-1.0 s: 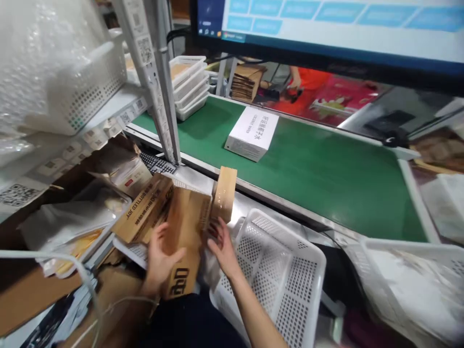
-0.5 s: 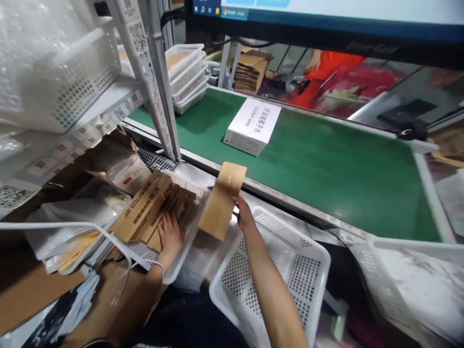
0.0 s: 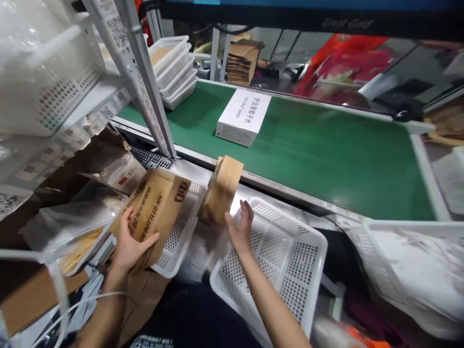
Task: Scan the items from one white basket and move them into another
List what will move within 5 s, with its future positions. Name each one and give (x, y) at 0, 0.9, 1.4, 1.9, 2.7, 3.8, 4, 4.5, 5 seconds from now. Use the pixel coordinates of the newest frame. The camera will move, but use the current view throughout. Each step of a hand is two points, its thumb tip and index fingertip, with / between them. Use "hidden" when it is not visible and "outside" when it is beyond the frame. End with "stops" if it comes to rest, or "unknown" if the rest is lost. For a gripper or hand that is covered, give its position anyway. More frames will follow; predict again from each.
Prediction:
printed brown cardboard box: (169, 213) (159, 216) (159, 214) (157, 216) (173, 227) stops
stack of printed brown cartons: (156, 215) (140, 204) (131, 221) (134, 228) (145, 215) stops
left hand: (156, 229)/(134, 206) (143, 213)/(118, 192) (134, 234)/(109, 215) (131, 239)/(110, 218) (209, 250)/(196, 226) outside outside outside outside
right hand: (225, 214)/(235, 203) (166, 220)/(170, 214) (169, 209)/(174, 207) (173, 214)/(175, 213) outside outside outside outside outside

